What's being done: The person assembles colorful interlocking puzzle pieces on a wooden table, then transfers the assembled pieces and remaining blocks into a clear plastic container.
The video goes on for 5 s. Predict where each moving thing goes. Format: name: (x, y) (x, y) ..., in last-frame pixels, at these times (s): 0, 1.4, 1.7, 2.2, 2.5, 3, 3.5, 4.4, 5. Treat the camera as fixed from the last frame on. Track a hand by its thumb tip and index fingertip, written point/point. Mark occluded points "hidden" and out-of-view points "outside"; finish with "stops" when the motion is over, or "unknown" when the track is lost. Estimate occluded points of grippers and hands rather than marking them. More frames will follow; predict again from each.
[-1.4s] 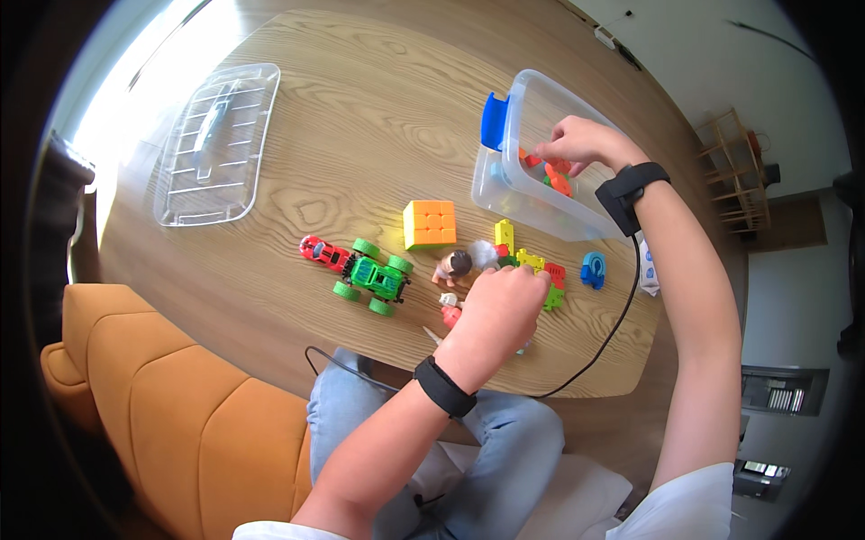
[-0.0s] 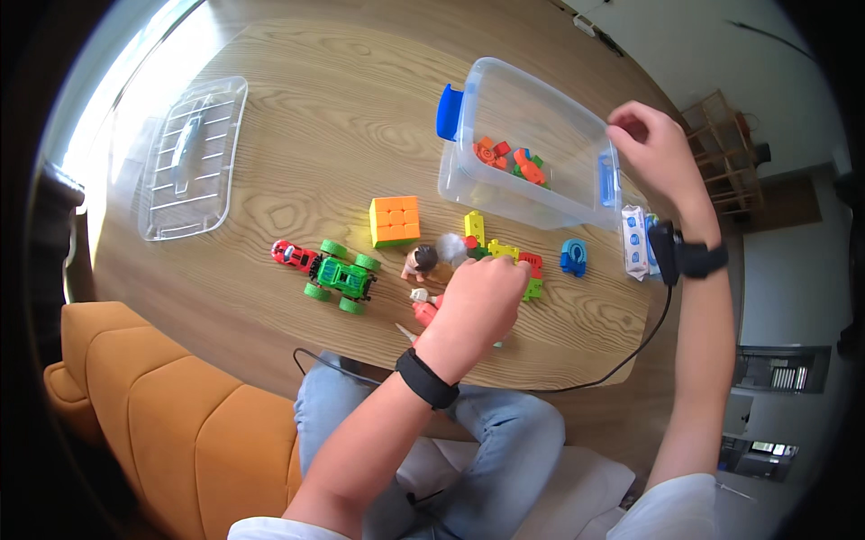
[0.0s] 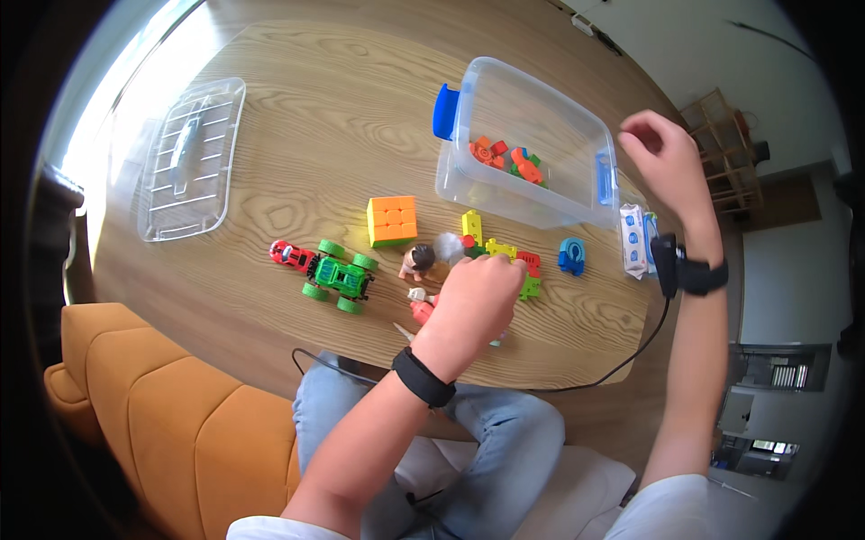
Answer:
dark blue puzzle piece: (570, 262) (570, 261) (574, 260) (592, 257) (646, 242) (569, 129) (507, 148) (500, 153) (500, 153)
left hand: (501, 288)/(506, 282) (496, 294)/(495, 283) (495, 293)/(495, 282) (497, 291)/(496, 278) (506, 296)/(504, 288) (502, 296)/(499, 290) (494, 297)/(499, 291) (494, 293)/(497, 289) (478, 283)/(475, 270)
right hand: (625, 136)/(624, 133) (558, 259)/(587, 257) (562, 258)/(591, 256) (580, 256)/(608, 255) (630, 245)/(654, 244) (569, 149)/(581, 120) (518, 169)/(514, 138) (697, 233)/(691, 231) (577, 259)/(590, 253)

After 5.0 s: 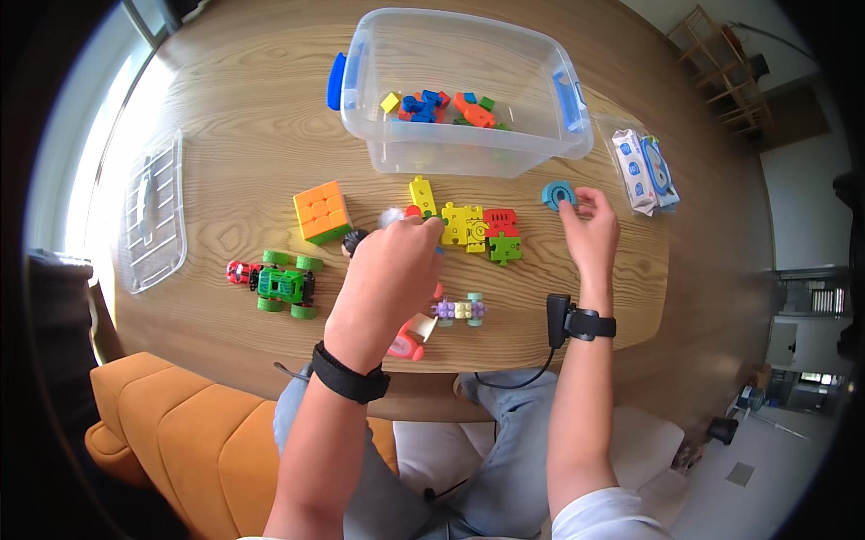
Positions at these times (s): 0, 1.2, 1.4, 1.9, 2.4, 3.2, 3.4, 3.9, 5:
light blue rounded puzzle piece: (558, 196) (567, 195) (598, 183) (613, 44) (440, 113) (422, 127) (418, 130) (407, 139) (407, 139)
left hand: (432, 258)/(428, 243) (445, 257)/(442, 240) (447, 257)/(447, 240) (462, 267)/(459, 254) (461, 261)/(456, 252) (470, 274)/(476, 260) (468, 276)/(474, 260) (474, 276)/(473, 257) (412, 225)/(408, 210)
right hand: (561, 203)/(576, 193) (552, 202)/(568, 198) (584, 189)/(601, 187) (601, 65)/(620, 60) (451, 132)/(451, 105) (419, 138)/(426, 138) (415, 136)/(424, 138) (477, 51)/(485, 52) (593, 493)/(550, 322)

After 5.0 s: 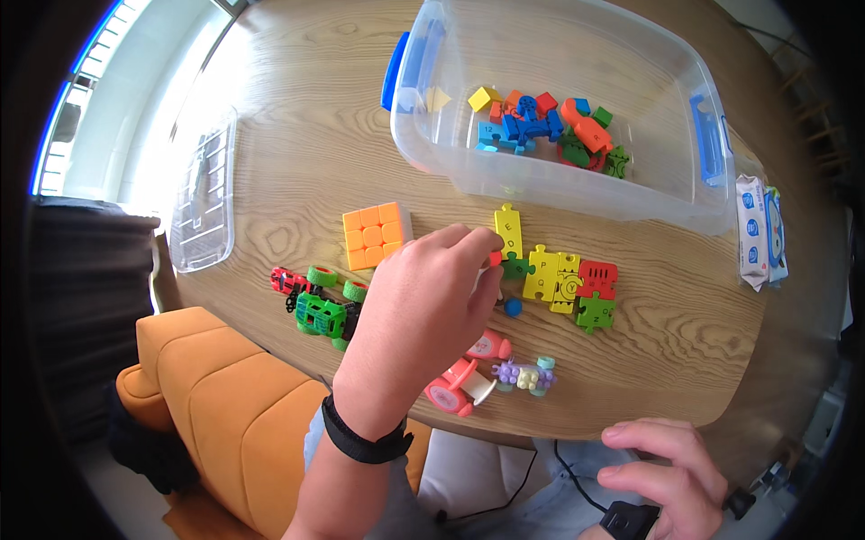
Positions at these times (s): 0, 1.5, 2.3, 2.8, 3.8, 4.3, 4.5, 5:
light green puzzle piece: (595, 313) (606, 316) (712, 161) (581, 107) (593, 120) stops
red slotted puzzle piece: (597, 279) (597, 279) (597, 279) (597, 279) (597, 279) (607, 289) (609, 288) (622, 292)
left hand: (491, 270)/(489, 250) (503, 275)/(504, 255) (509, 305)/(506, 291) (502, 306)/(498, 293) (507, 300)/(505, 282) (518, 283)/(518, 264) (514, 290)/(514, 269) (507, 293)/(508, 272)
right hand: outside/(615, 471) (593, 321)/(629, 271) (707, 189)/(710, 118) (592, 124)/(588, 94) (696, 292)/(710, 260) (609, 295)/(615, 259) (613, 296)/(614, 258) (618, 295)/(621, 254)

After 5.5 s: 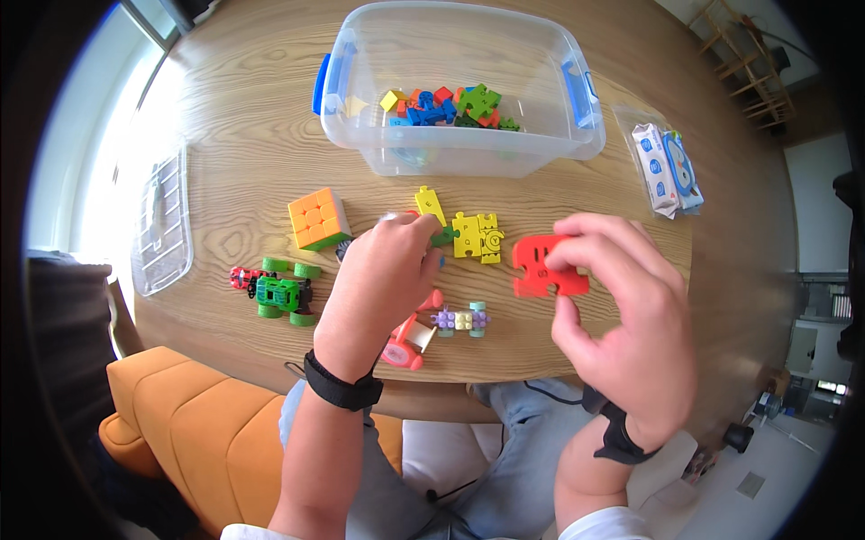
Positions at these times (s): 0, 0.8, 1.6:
red slotted puzzle piece: (547, 266) (487, 62) (423, 89)
left hand: (430, 250)/(428, 235) (422, 252)/(421, 242) (423, 253)/(412, 242)
right hand: (576, 295)/(566, 262) (518, 80)/(527, 65) (456, 99)/(465, 81)

